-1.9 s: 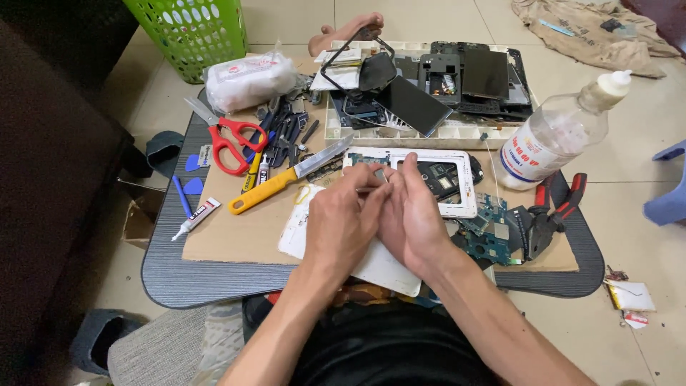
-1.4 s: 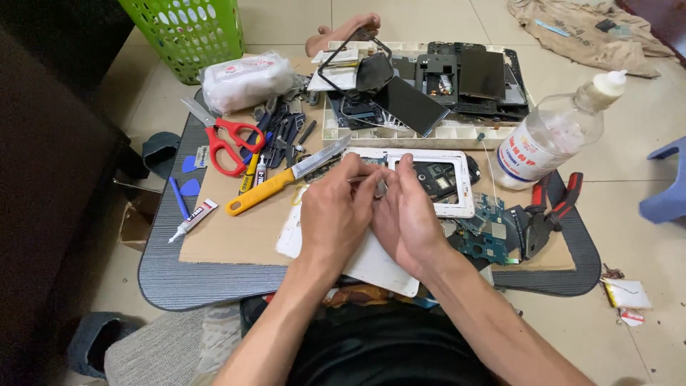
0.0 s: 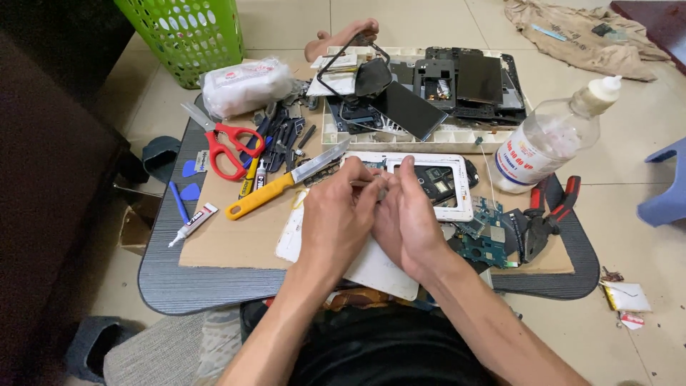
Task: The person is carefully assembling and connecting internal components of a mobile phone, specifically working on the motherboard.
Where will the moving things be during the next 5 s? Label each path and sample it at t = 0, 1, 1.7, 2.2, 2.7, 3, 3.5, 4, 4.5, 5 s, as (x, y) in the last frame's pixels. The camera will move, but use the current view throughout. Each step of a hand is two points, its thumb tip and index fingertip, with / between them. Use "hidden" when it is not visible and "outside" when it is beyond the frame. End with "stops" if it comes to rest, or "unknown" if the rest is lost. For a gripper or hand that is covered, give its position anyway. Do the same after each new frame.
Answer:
metal tweezers: (360, 184) (359, 195) (360, 194) (362, 193) (363, 192) (360, 194) (355, 203) (359, 204) hidden hidden
left hand: (383, 187)/(373, 185) (384, 198)/(379, 198) (378, 182)/(371, 194) (381, 181)/(377, 188) (385, 181)/(380, 186) (377, 181)/(375, 184) (378, 181)/(378, 186) (382, 188)/(380, 193) (387, 199)/(380, 208) (382, 203)/(375, 216)
right hand: (414, 156)/(361, 170) (426, 162)/(371, 172) (422, 164)/(367, 173) (420, 164)/(369, 174) (419, 163)/(366, 173) (419, 163)/(363, 172) (422, 160)/(368, 171) (437, 156)/(369, 167) (438, 156)/(379, 170) (443, 156)/(383, 172)

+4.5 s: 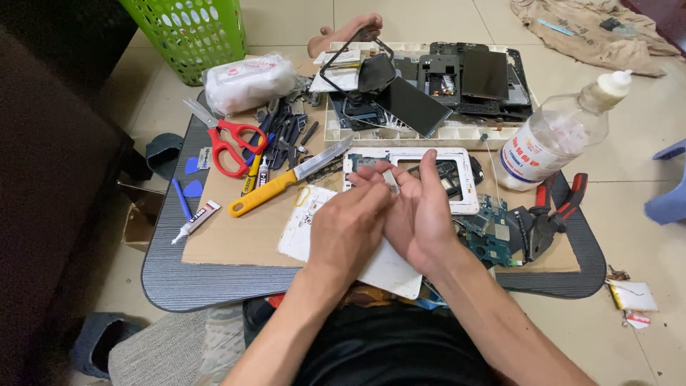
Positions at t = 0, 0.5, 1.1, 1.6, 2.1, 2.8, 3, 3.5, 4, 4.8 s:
metal tweezers: hidden hidden hidden hidden hidden (340, 196) (349, 200) (354, 194) (359, 188) (361, 193)
left hand: (388, 194)/(381, 204) (384, 198)/(376, 211) (391, 198)/(381, 209) (396, 198)/(387, 211) (392, 195)/(382, 205) (363, 183)/(359, 185) (374, 190)/(366, 192) (381, 193)/(377, 196) (380, 181)/(371, 182) (383, 188)/(377, 190)
right hand: (441, 150)/(380, 165) (446, 150)/(384, 167) (444, 149)/(376, 168) (449, 148)/(379, 166) (452, 146)/(393, 165) (394, 180)/(383, 153) (396, 181)/(383, 155) (392, 179)/(380, 154) (383, 190)/(368, 166) (387, 182)/(374, 163)

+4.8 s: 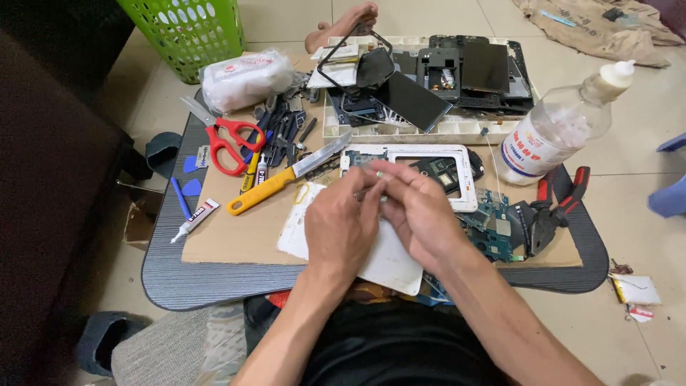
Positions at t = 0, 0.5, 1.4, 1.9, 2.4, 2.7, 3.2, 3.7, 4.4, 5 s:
metal tweezers: (361, 192) (366, 194) (332, 170) (348, 186) (347, 183) (341, 179) (350, 183) (352, 182) hidden hidden
left hand: (383, 186)/(377, 189) (390, 190)/(382, 193) (351, 169)/(344, 169) (356, 186)/(354, 189) (359, 182)/(358, 182) (361, 179)/(355, 175) (358, 184)/(356, 185) (362, 182)/(360, 185) (352, 184)/(356, 186) (355, 186)/(365, 192)
right hand: (387, 180)/(374, 161) (396, 177)/(387, 156) (394, 169)/(394, 152) (372, 195)/(386, 159) (382, 178)/(380, 160) (375, 180)/(373, 176) (376, 186)/(372, 165) stops

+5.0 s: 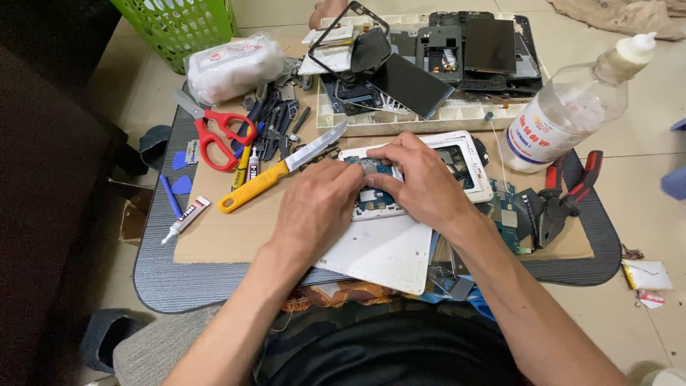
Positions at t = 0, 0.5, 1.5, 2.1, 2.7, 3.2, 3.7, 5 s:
left hand: (350, 179)/(360, 186) (353, 178)/(362, 188) (355, 172)/(350, 175) (354, 169)/(348, 170) (354, 170)/(348, 170) (354, 169)/(349, 171) (355, 167)/(352, 171) (360, 172)/(357, 176)

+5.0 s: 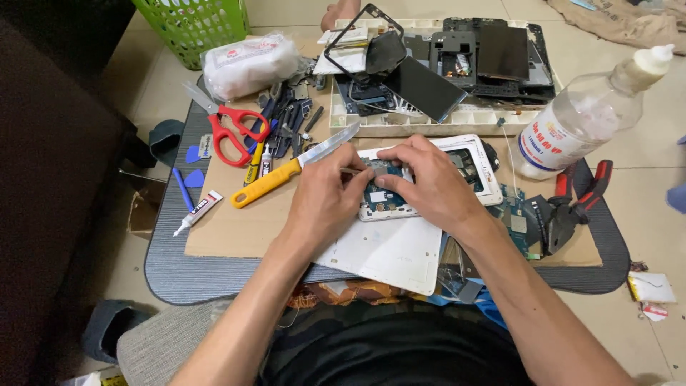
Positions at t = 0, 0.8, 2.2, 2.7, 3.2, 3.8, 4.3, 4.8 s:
small metal shield plate with green underside: (378, 169) (376, 167) (366, 160) (369, 162) (374, 164) stops
metal tweezers: (352, 172) (345, 166) (329, 154) (330, 157) (335, 158) (330, 156) (337, 159) (338, 157)
left hand: (369, 172)/(367, 177) (359, 168)/(359, 170) (356, 157)/(348, 158) (357, 160)/(349, 161) (360, 163)/(352, 162) (352, 157)/(344, 159) (352, 157)/(349, 161) (356, 156)/(350, 160)
right hand: (383, 180)/(377, 154) (380, 179)/(377, 154) (375, 169)/(372, 162) (382, 171)/(375, 162) (385, 172)/(390, 172) (371, 166)/(375, 148) stops

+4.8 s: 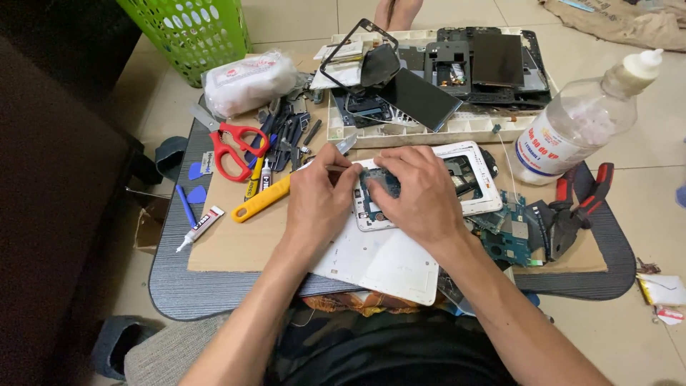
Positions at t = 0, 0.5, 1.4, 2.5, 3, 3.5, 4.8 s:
right hand: (369, 181)/(375, 162) (369, 181)/(376, 164) (368, 182)/(375, 164) (368, 180)/(375, 162) (367, 179)/(374, 161) (385, 173)/(374, 161) (388, 172)/(374, 161)

